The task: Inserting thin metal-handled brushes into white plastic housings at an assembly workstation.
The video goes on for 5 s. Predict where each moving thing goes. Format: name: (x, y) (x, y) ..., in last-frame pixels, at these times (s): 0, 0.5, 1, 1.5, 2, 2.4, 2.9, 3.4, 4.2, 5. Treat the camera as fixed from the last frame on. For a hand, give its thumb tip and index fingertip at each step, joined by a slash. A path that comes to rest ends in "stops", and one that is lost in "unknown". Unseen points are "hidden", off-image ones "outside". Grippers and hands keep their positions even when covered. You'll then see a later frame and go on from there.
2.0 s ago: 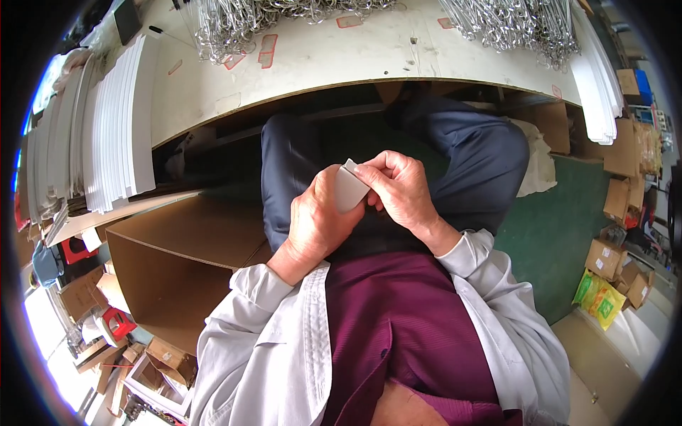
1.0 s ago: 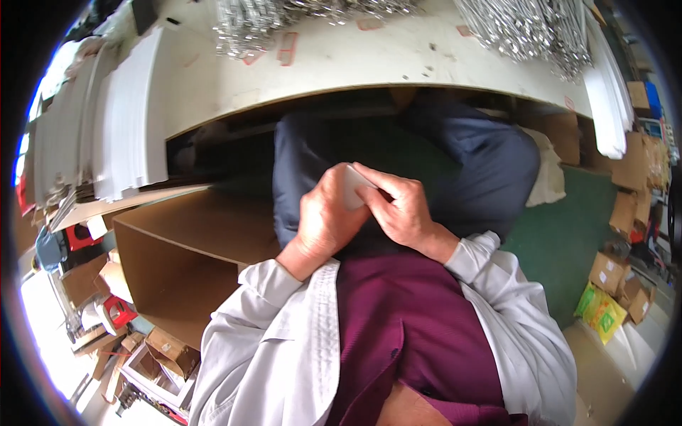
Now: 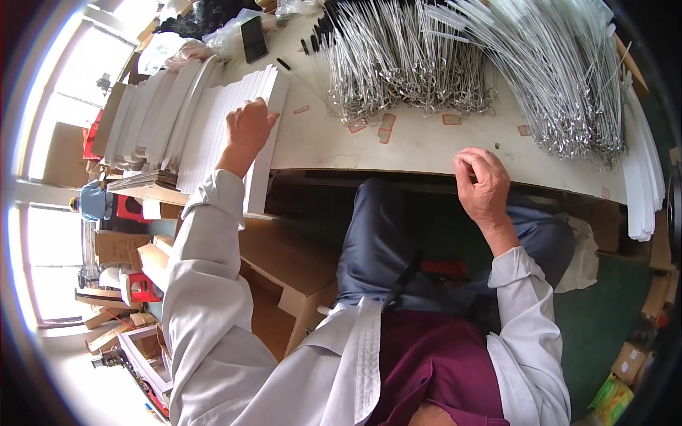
long white cardboard box: (266, 141) (281, 141) stops
long white cardboard box: hidden hidden hidden (634, 169) (665, 188) (646, 138) (440, 184) (418, 185) (412, 198) (421, 203)
left hand: (274, 115)/(259, 113) (335, 131)/(328, 125) (327, 131)/(318, 118) (323, 132)/(315, 120) (331, 131)/(324, 119) (322, 136)/(316, 118) (463, 218)/(492, 170) (446, 202)/(464, 161) (438, 211)/(458, 174) (441, 218)/(455, 183)
right hand: (462, 159)/(463, 158) (467, 171)/(473, 171) (625, 215)/(641, 205) (630, 217)/(645, 207) (645, 224)/(649, 230) (628, 207)/(639, 199) (495, 230)/(506, 198) (488, 215)/(507, 185) (483, 203)/(472, 204) (468, 220)/(474, 183)

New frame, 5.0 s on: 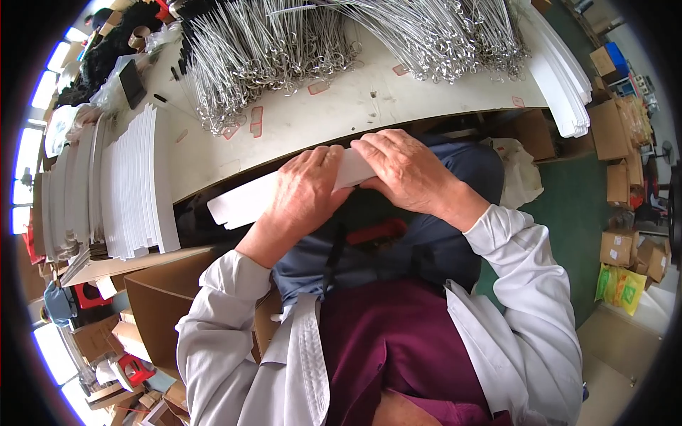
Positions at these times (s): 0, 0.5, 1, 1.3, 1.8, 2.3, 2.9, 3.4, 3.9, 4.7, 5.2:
long white cardboard box: (311, 181) (312, 167) (298, 125) (303, 126) (309, 129) (317, 145) (306, 205) (320, 214) (333, 226) (338, 232) (337, 236)
left hand: (338, 188)/(336, 148) (310, 189)/(302, 144) (304, 141)/(288, 110) (306, 141)/(288, 111) (292, 164)/(271, 127) (246, 191)/(237, 161) (316, 214)/(303, 175) (325, 234)/(314, 190) (351, 236)/(339, 199) (356, 232)/(330, 201) (354, 239)/(333, 217)
right hand: (368, 179)/(357, 140) (358, 175)/(344, 134) (353, 122)/(340, 93) (353, 126)/(342, 92) (336, 148)/(325, 106) (389, 131)/(380, 105) (374, 167)/(373, 136) (353, 189)/(349, 177) (341, 225)/(347, 237) (346, 217)/(343, 217) (345, 216)/(348, 219)

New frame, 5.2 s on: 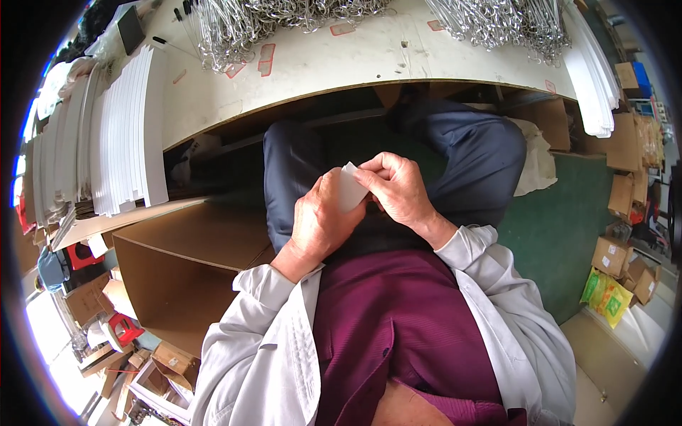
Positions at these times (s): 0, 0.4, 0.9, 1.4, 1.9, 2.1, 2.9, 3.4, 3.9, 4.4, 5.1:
long white cardboard box: (345, 194) (348, 196) (345, 195) (344, 198) (345, 201) (344, 201) (336, 194) (304, 142) (279, 87) (273, 83) (272, 84)
ring of black-bristled wire brushes: hidden hidden hidden hidden hidden hidden hidden hidden hidden (199, 37) (159, 11)
left hand: (364, 199)/(343, 172) (364, 201)/(344, 174) (360, 200)/(339, 169) (361, 201)/(340, 171) (359, 203)/(341, 175) (357, 203)/(338, 174) (350, 199)/(331, 169) (286, 176)/(270, 137) (248, 114)/(239, 74) (208, 68)/(202, 63) (137, 26)/(144, 26)
right hand: (357, 173)/(360, 177) (361, 172)/(367, 179) (361, 170)/(363, 177) (358, 176)/(364, 182) (351, 175)/(363, 182) (350, 177)/(357, 181) (344, 196)/(339, 167) (386, 95)/(386, 74) (353, 83)/(358, 45) (349, 81)/(359, 44) (346, 81)/(360, 45)

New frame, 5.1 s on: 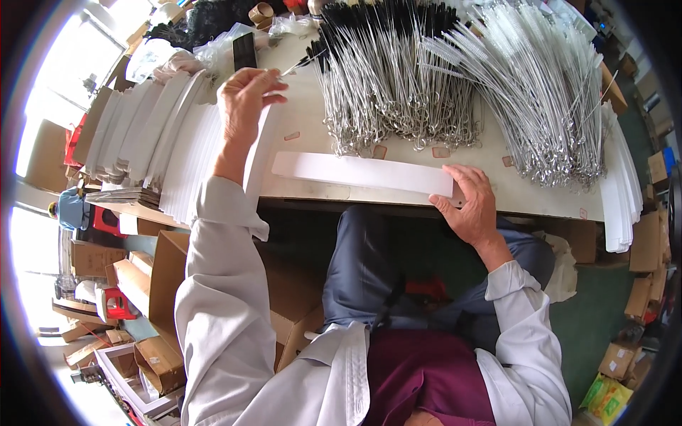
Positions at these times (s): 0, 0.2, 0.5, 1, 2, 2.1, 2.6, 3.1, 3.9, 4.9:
long white cardboard box: (364, 173) (363, 172) (364, 172) (370, 172) (384, 177) stops
ring of black-bristled wire brushes: (295, 66) (266, 51) (272, 28) outside (465, 154) (473, 170) (483, 181) (497, 172) (568, 194) (583, 181)
ring of white-bristled wire brushes: hidden hidden hidden hidden hidden hidden hidden hidden (567, 102) (574, 89)
left hand: (272, 70)/(277, 73) (234, 39)/(241, 37) (209, 0)/outside outside (417, 223)/(394, 225) (431, 259)/(416, 257) (435, 257)/(435, 258) (453, 265)/(452, 270) (543, 123)/(537, 118) (548, 116)/(551, 111)
right hand: (432, 196)/(449, 167) (433, 195)/(448, 168) (433, 194)/(448, 167) (438, 191)/(453, 167) (488, 108)/(407, 108) (486, 125)/(424, 120) (494, 158)/(460, 154) (506, 175)/(476, 175) (565, 197)/(553, 191) (581, 184)/(567, 181)

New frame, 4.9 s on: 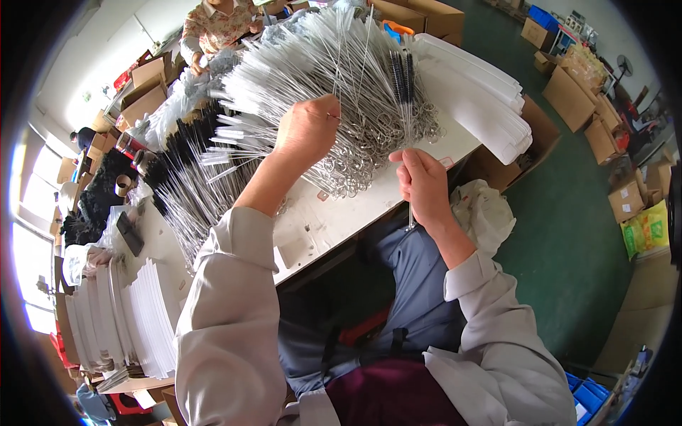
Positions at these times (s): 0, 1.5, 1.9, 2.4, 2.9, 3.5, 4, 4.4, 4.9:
long white cardboard box: (278, 259) (278, 259) (278, 259) (278, 259) (278, 259) (236, 284) (244, 298) (167, 295) (201, 295)
ring of black-bristled wire brushes: (408, 144) (369, 83) (279, 233) (275, 250) (290, 257) (315, 254) (339, 244) (316, 289) (310, 318)
ring of white-bristled wire brushes: (339, 72) (169, 196) (252, 247) (274, 273) (287, 268) (316, 257) (340, 247) (317, 291) (317, 320)
left hand: (333, 121)/(334, 113) (58, 101)/(79, 84) (124, 180)/(148, 176) (179, 220)/(185, 219) (213, 236)/(214, 237) (262, 287)/(242, 263) (243, 305)/(236, 291) (146, 267)/(157, 263) (156, 274)/(169, 265)
right hand: (407, 149)/(392, 158) (357, 80)/(349, 95) (263, 199)/(255, 230) (289, 256)/(282, 278) (311, 274)/(307, 283) (339, 271)/(334, 269) (363, 260)/(356, 260) (347, 300)/(347, 305) (344, 323)/(351, 332)

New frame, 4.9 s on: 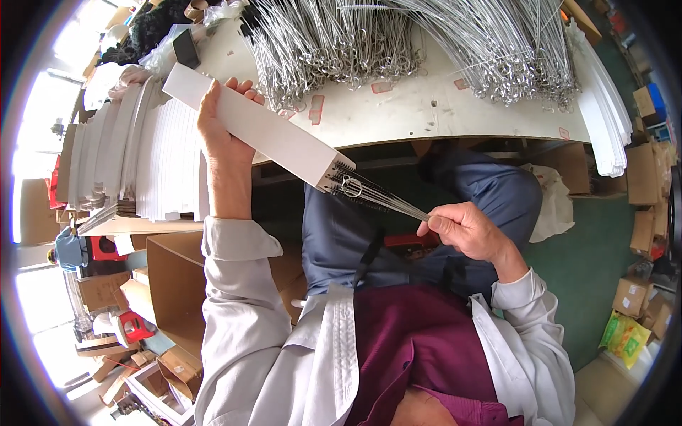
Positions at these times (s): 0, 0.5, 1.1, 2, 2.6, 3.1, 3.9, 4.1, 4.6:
long white cardboard box: (258, 128) (267, 139) (274, 162) (326, 205) (350, 222) (360, 228) (376, 228) stops
ring of black-bristled wire brushes: (389, 200) (391, 196) (361, 179) (350, 205) (382, 206) (396, 208) (382, 222) (381, 222) hidden
ring of white-bristled wire brushes: (396, 206) (398, 200) (371, 184) (355, 205) (387, 206) (403, 206) (385, 220) (383, 221) hidden
left hand: (212, 83)/(234, 81) (229, 100)/(250, 98) (232, 134)/(253, 131) (362, 230)/(372, 180) (371, 228)/(367, 194) (379, 236)/(368, 204) (391, 236)/(379, 205) (388, 236)/(375, 201) (393, 238)/(380, 198)
right hand: (429, 221)/(423, 235) (428, 213)/(427, 225) (410, 204)/(419, 201) (379, 212)/(397, 195) (413, 189)/(414, 187) (427, 182)/(434, 181) (407, 202)/(411, 194) (414, 203)/(415, 186) (414, 209)/(403, 198)

